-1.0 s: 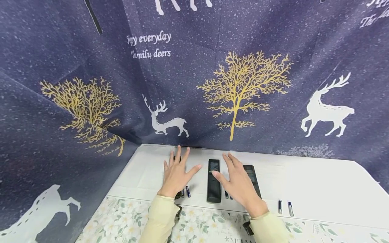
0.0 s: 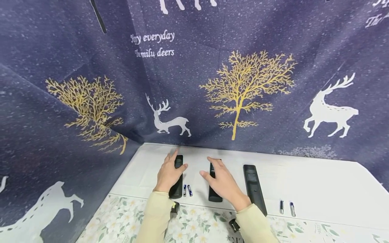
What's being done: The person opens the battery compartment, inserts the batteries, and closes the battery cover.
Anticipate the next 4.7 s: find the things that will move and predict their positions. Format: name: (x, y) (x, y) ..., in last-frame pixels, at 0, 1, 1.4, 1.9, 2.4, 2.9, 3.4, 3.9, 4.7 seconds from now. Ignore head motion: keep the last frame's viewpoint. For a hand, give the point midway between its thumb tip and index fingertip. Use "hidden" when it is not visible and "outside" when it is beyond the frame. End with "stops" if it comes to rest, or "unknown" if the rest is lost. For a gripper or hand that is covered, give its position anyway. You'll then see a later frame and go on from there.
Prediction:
black remote control: (177, 177) (179, 177) (179, 176) (179, 176) (178, 175) (177, 175) (177, 173) (179, 170) (184, 169)
black battery cover: (176, 186) (176, 186) (176, 186) (176, 186) (177, 187) (176, 187) (176, 186) (178, 182) (182, 181)
left hand: (181, 157) (174, 162) (174, 163) (174, 164) (176, 163) (175, 160) (175, 158) (174, 153) (177, 151)
right hand: (204, 164) (197, 166) (194, 167) (192, 168) (189, 171) (188, 171) (186, 169) (182, 169) (181, 172)

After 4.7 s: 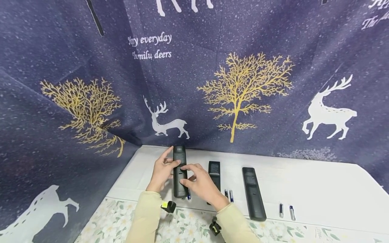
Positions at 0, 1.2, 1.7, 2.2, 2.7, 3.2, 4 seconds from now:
black battery cover: (180, 184) (178, 183) (178, 183) (177, 182) (178, 181) (186, 173) (190, 171)
right hand: (179, 175) (177, 180) (177, 178) (177, 176) (179, 174) (186, 168) (191, 167)

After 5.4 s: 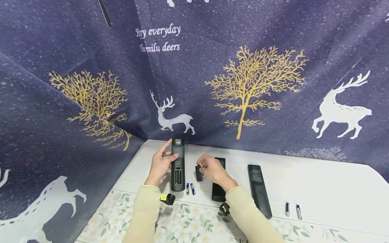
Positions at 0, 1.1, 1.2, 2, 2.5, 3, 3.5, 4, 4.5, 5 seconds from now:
blue and silver battery: (193, 189) (193, 189) (193, 189) (193, 189) (193, 189) (192, 187) (194, 187) (193, 182) (193, 178) (190, 176)
right hand: (198, 168) (200, 171) (200, 171) (194, 173) (189, 184) (190, 190) (192, 191) (190, 187) (191, 180) (188, 177)

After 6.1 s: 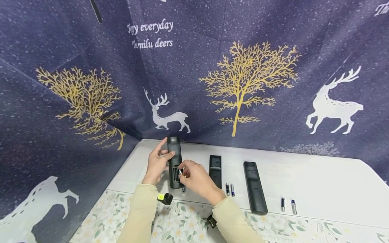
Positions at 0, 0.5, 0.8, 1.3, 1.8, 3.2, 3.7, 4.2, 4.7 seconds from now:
right hand: (178, 174) (178, 175) (179, 175) (176, 177) (175, 179) (181, 167) (180, 165) stops

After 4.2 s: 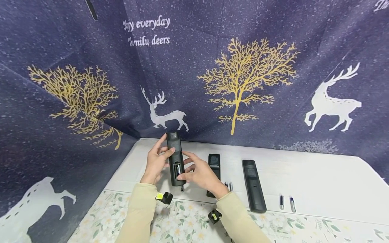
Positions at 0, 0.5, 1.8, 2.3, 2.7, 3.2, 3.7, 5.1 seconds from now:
black remote control: (176, 159) (176, 158) (173, 159) (168, 158) stops
blue and silver battery: (179, 169) (179, 170) (176, 170) (172, 171) stops
blue and silver battery: (182, 188) (182, 188) (182, 188) (182, 188) (182, 188) (182, 185) (183, 185) (183, 177)
left hand: (169, 141) (169, 141) (165, 141) (161, 141) stops
right hand: (178, 163) (179, 162) (181, 166) (182, 174) (180, 179) (179, 187) (181, 189) (181, 175)

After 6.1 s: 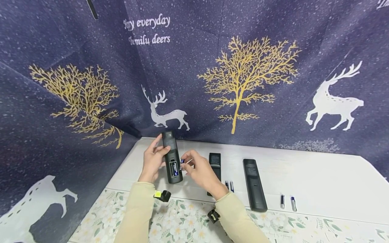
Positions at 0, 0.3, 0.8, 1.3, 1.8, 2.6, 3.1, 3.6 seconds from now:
black remote control: (172, 157) (173, 157) (174, 158) (175, 158) (176, 158) (178, 158) stops
blue and silver battery: (176, 169) (176, 169) (178, 171) (178, 173) (179, 174) (181, 173) stops
blue and silver battery: (182, 165) (180, 165) (178, 167) (175, 168) (176, 170) (178, 171) stops
left hand: (164, 140) (164, 140) (166, 141) (167, 140) (168, 140) (170, 141) stops
right hand: (181, 163) (179, 164) (177, 165) (175, 166) (175, 166) (181, 154) stops

